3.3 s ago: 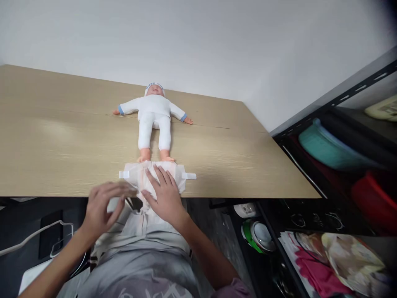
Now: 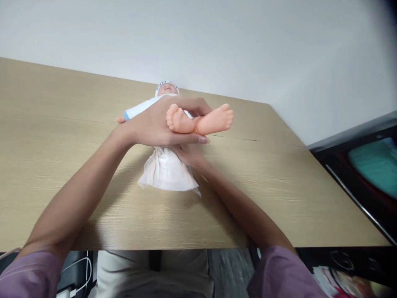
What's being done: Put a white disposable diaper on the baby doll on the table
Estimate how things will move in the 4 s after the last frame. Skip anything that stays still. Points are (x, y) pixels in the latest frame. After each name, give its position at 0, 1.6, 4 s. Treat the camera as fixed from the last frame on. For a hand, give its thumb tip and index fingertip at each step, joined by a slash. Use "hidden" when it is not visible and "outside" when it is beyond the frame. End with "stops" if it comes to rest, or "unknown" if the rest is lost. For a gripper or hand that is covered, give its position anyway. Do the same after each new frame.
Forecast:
baby doll in white outfit: (166, 112) (168, 127) (169, 122)
white disposable diaper: (167, 164) (171, 165) (171, 132)
right hand: (169, 143)/(168, 139) (204, 167)/(188, 167) unknown

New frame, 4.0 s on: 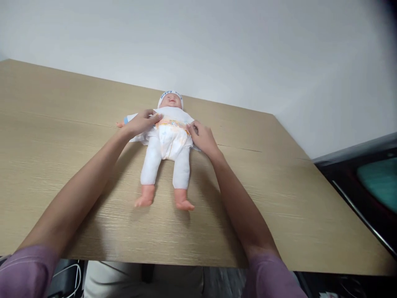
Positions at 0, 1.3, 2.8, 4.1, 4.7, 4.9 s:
white disposable diaper: (171, 138) (169, 141) (163, 141) (163, 141) (169, 142) (170, 141)
left hand: (162, 116)/(156, 121) (189, 148)/(194, 123) (140, 135)/(134, 138) (151, 114)/(148, 118) (166, 158)/(159, 155) (166, 157)/(160, 159)

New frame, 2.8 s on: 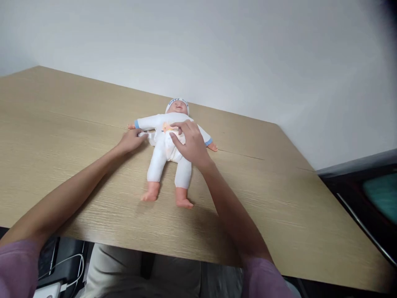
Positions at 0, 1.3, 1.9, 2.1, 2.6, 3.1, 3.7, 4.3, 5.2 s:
left hand: (149, 136)/(142, 139) (160, 118)/(157, 121) (172, 158)/(165, 155) (171, 158)/(165, 159) (170, 157)/(165, 157) (169, 157)/(164, 153) (171, 157)/(164, 154) (165, 148)/(161, 148) (160, 125)/(148, 125)
right hand: (172, 133)/(170, 127) (177, 128)/(170, 122) (176, 162)/(178, 162) (176, 162)/(176, 162) (173, 161)/(177, 159) (174, 163)/(179, 159) (178, 158)/(181, 160) (183, 162)/(184, 159) (194, 134)/(195, 138)

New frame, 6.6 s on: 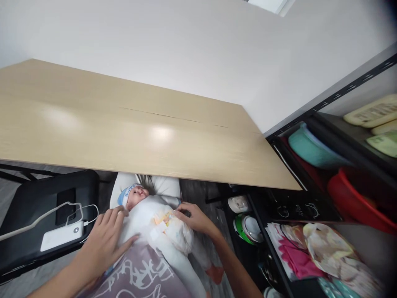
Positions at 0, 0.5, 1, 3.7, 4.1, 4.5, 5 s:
baby doll in white outfit: (155, 223) (160, 226) (156, 229) (147, 216) (148, 219) (149, 223) (148, 230)
white disposable diaper: (174, 232) (176, 228) (174, 232) (164, 182) (178, 205) stops
left hand: (138, 236)/(132, 221) (169, 222)/(170, 216) (170, 223)/(168, 222) (172, 239)/(188, 228) (180, 256)/(185, 239) (177, 258)/(183, 234) (122, 243)/(118, 225)
right hand: (175, 211)/(175, 217) (180, 201)/(183, 206) (167, 213)/(163, 211) (169, 184)/(169, 181) (193, 199)/(199, 188) (159, 196)/(156, 190) (159, 194)/(153, 187)

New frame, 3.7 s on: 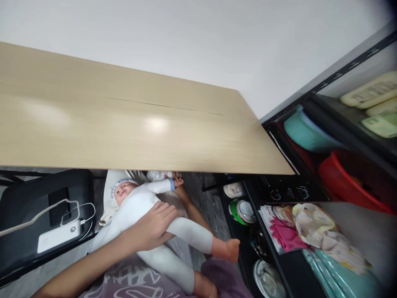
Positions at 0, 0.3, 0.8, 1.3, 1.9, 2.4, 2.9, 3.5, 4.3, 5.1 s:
baby doll in white outfit: (143, 214) (143, 217) (145, 220) (144, 227) (167, 194) (157, 152) (158, 121) (157, 103) (155, 101) (154, 97)
white disposable diaper: (160, 175) (174, 198) stops
left hand: (170, 233)/(185, 221) (178, 250)/(183, 232) (175, 253)/(180, 229) (119, 241)/(114, 224) (133, 185)/(129, 170) (132, 142)/(127, 135) (137, 114)/(132, 107) (139, 96)/(132, 91) (133, 102)/(124, 91) (158, 209)/(158, 209)
right hand: (165, 177)/(165, 174) (189, 191)/(195, 180) (155, 191)/(152, 185) (154, 190)/(147, 183) (194, 174)/(192, 165) (183, 146)/(185, 141) (177, 117)/(181, 115) (174, 100)/(177, 98) (175, 107)/(183, 94) (183, 191)/(185, 186)

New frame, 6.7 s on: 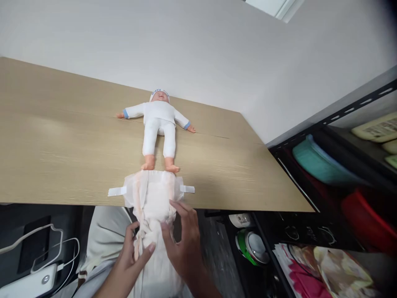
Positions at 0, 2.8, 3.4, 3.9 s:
baby doll in white outfit: (159, 119) (157, 108) (161, 119) (159, 121)
white disposable diaper: (154, 222) (157, 148) stops
left hand: (153, 240)/(144, 222) (178, 123)/(181, 112) (152, 150)/(158, 140) (134, 154)/(149, 147)
right hand: (164, 220)/(170, 201) (169, 135)/(170, 128) (179, 149)/(171, 143) (180, 153)/(170, 152)

